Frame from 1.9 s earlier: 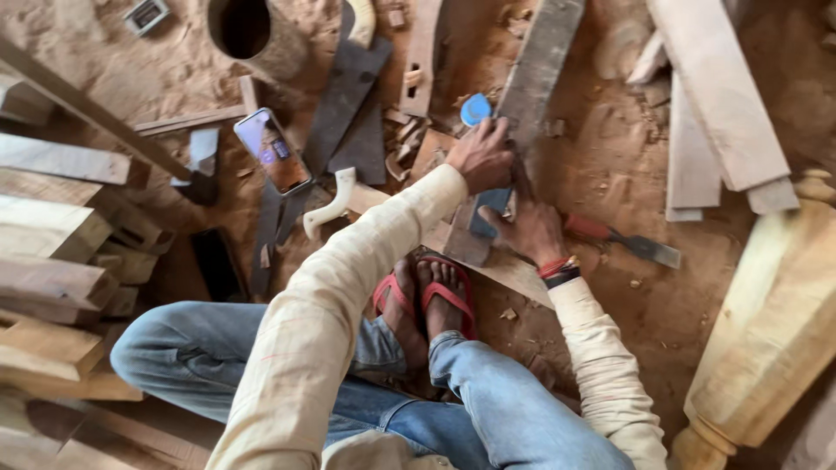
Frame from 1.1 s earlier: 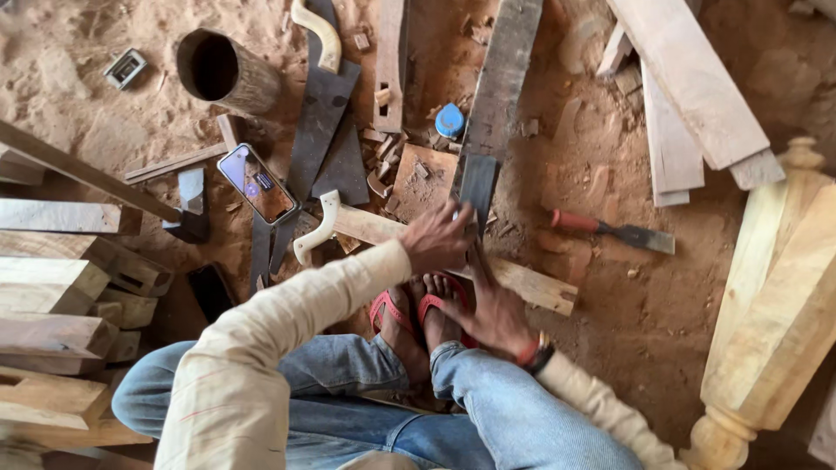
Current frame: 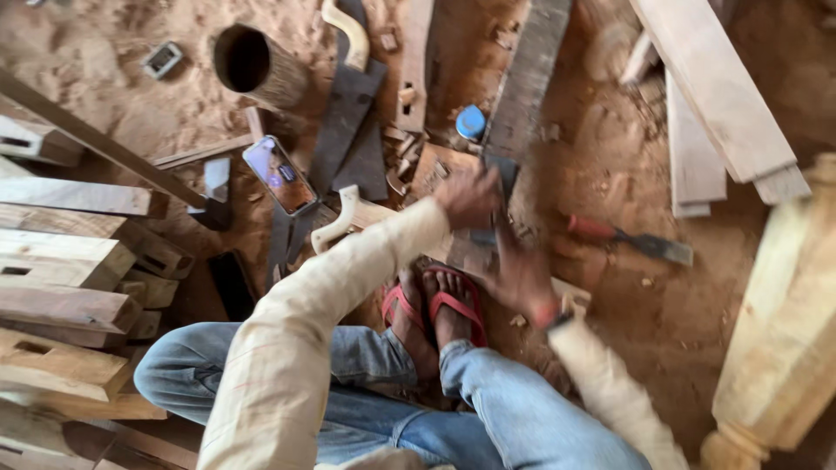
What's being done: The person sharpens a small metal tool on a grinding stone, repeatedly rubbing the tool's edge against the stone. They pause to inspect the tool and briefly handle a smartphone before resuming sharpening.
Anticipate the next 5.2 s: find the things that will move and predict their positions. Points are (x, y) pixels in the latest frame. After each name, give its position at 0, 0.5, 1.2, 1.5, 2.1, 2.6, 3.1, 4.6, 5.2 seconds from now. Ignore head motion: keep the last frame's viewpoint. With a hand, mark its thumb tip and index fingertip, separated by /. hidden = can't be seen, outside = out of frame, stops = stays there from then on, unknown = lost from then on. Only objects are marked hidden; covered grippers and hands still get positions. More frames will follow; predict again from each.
small metal blade holder with blade: (495, 209) (494, 206) (504, 169) (491, 200) (501, 150) (500, 163) (505, 172) (500, 184) (506, 169)
left hand: (490, 214)/(491, 200) (486, 229)/(488, 197) (496, 193)/(496, 168) (486, 222)/(490, 199) (503, 185)/(510, 155) (491, 191)/(494, 168) (493, 191)/(498, 169) (489, 206)/(495, 179) (497, 196)/(498, 172)
right hand: (467, 265)/(501, 205) (463, 272)/(499, 210) (479, 229)/(513, 169) (466, 267)/(498, 207) (476, 208)/(506, 148) (476, 224)/(510, 165) (476, 229)/(511, 173) (466, 240)/(507, 178) (471, 226)/(509, 164)

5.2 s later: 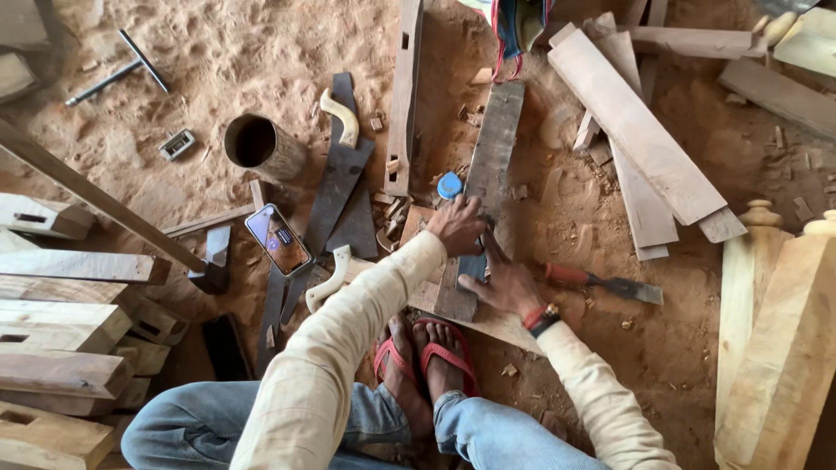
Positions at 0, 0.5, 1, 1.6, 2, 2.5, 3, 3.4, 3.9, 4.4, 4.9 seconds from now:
small metal blade holder with blade: (485, 227) (485, 228) (486, 224) (475, 271) (483, 237) (483, 237) (486, 233) (485, 230) (471, 228) stops
smartphone with lit screen and pale case: (278, 239) (278, 239) (278, 239) (278, 239) (278, 239) (278, 239) (278, 239) (278, 239) (278, 239) (274, 237) (260, 232)
left hand: (479, 252)/(478, 231) (483, 251)/(479, 227) (483, 242)/(479, 225) (472, 279)/(475, 261) (479, 256)/(476, 235) (478, 249)/(479, 228) (484, 251)/(481, 238) (484, 261)/(485, 235) (313, 247)/(242, 239) (315, 252)/(242, 244) (288, 248)/(240, 257)
right hand: (457, 280)/(487, 223) (461, 275)/(491, 222) (466, 281)/(494, 224) (454, 318)/(486, 260) (461, 287)/(491, 230) (464, 286)/(489, 233) (463, 288)/(488, 232) (467, 293)/(489, 236) (462, 292)/(482, 232) stops

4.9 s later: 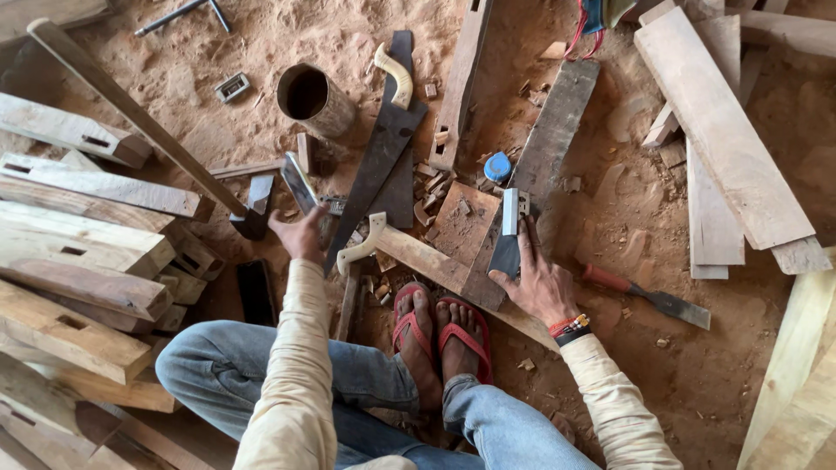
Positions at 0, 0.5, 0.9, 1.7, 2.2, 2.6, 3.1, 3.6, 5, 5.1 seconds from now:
small metal blade holder with blade: (515, 211) (515, 211) (515, 212) (524, 219) (519, 247) (514, 229) stops
smartphone with lit screen and pale case: (300, 184) (289, 81) (302, 84) (304, 90) (304, 90) (304, 90) (304, 86) (264, 81) (310, 81) (310, 82)
left hand: (326, 204)/(278, 206) (319, 110)/(243, 68) (329, 117)/(254, 70) (514, 238)/(528, 220) (505, 265)/(509, 253) (468, 158)/(457, 134) (335, 122)/(264, 83) (262, 100)/(244, 90) (341, 113)/(268, 83) (340, 116)/(268, 83)
right hand: (491, 273)/(529, 218) (493, 273)/(528, 219) (493, 274)/(529, 220) (497, 275)/(531, 222) (489, 304)/(522, 253) (495, 291)/(525, 240) stops

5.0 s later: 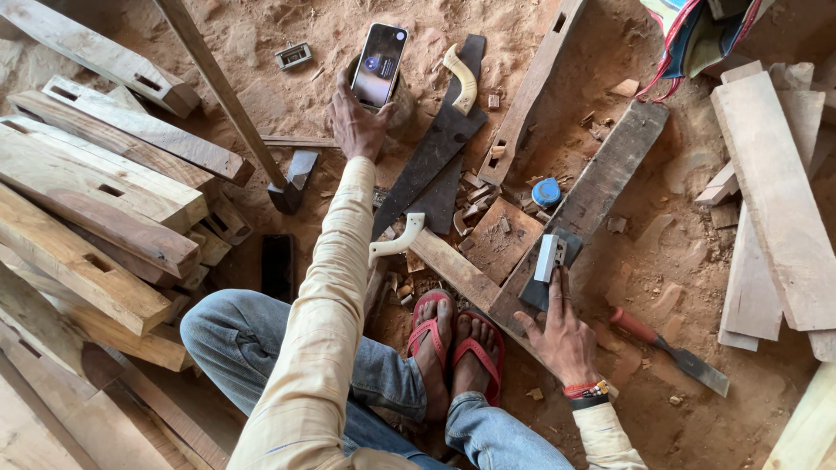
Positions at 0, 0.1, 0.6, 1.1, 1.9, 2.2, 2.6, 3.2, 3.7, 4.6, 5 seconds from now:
small metal blade holder with blade: (550, 258) (550, 258) (553, 257) (556, 266) (553, 267) (545, 284) hidden hidden hidden (574, 241) (576, 238)
left hand: (399, 102)/(335, 58) (398, 106)/(335, 58) (527, 285)/(547, 243) (545, 289)/(554, 274) (541, 291)/(546, 267) (535, 300)/(540, 280) (550, 261)/(556, 244) (538, 293)/(540, 272) (535, 287)/(536, 273) (562, 253)/(571, 242) (568, 259)/(571, 246)
right hand: (519, 314)/(563, 269) (519, 314)/(563, 268) (523, 316)/(565, 268) (519, 322)/(561, 273) (519, 325)/(562, 274) (507, 338)/(542, 309) (533, 293)/(558, 267) (509, 318)/(545, 274) (509, 323)/(547, 276) (532, 290)/(580, 241) (533, 293)/(575, 246)

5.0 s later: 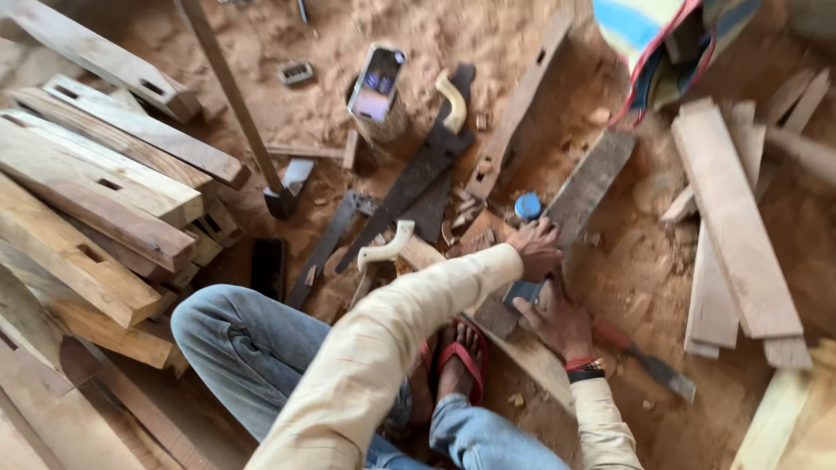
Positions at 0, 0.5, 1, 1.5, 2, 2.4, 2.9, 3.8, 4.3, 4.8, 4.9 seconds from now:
small metal blade holder with blade: (555, 254) (558, 251) (560, 245) (559, 245) (559, 246) (552, 253) (544, 226) (543, 289) (547, 310) stops
left hand: (547, 274)/(551, 262) (547, 272)/(554, 260) (550, 256)/(552, 246) (553, 254)/(551, 240) (546, 250)/(550, 242) (540, 251)/(540, 241) (539, 214)/(550, 208) (510, 256)/(555, 282) (519, 275)/(555, 301) stops
right hand: (515, 304)/(554, 261) (519, 300)/(549, 261) (526, 287)/(559, 258) (525, 281)/(560, 244) (524, 282)/(559, 245) (519, 287)/(556, 256) (514, 272)/(563, 244) (551, 314)/(574, 280) (545, 331)/(568, 308) (547, 332)/(575, 317) (548, 330)/(577, 317)

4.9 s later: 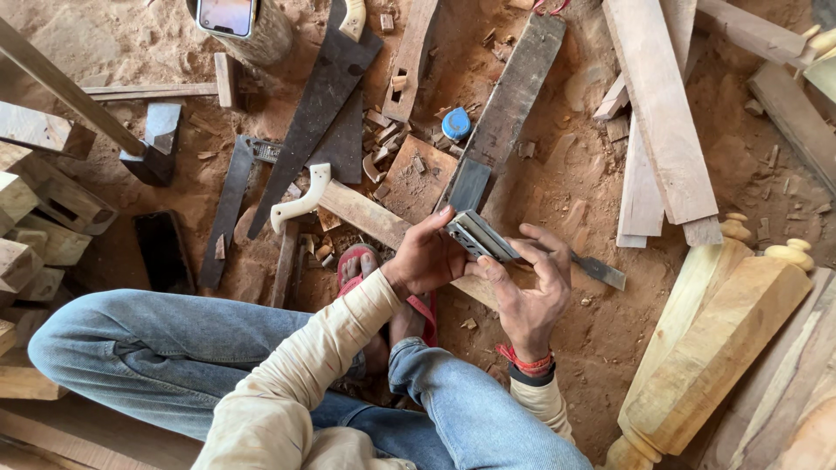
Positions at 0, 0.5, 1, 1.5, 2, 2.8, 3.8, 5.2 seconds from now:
small metal blade holder with blade: (482, 238) (482, 244) (474, 259) (479, 250) (459, 199) (462, 207) (470, 190) (473, 182)
left hand: (447, 206)/(489, 228) (455, 213)/(489, 231) (458, 228)/(486, 247) (456, 243)/(471, 243) (454, 226)/(463, 194) (455, 207)/(460, 191) (467, 202)/(459, 173) (463, 191)/(466, 174)
right hand: (483, 260)/(511, 241) (486, 257)/(510, 226) (486, 252)/(494, 240) (493, 259)/(501, 252) (458, 249)/(475, 214) (440, 258)/(477, 205) (437, 244)/(470, 190) (444, 237)/(480, 183)

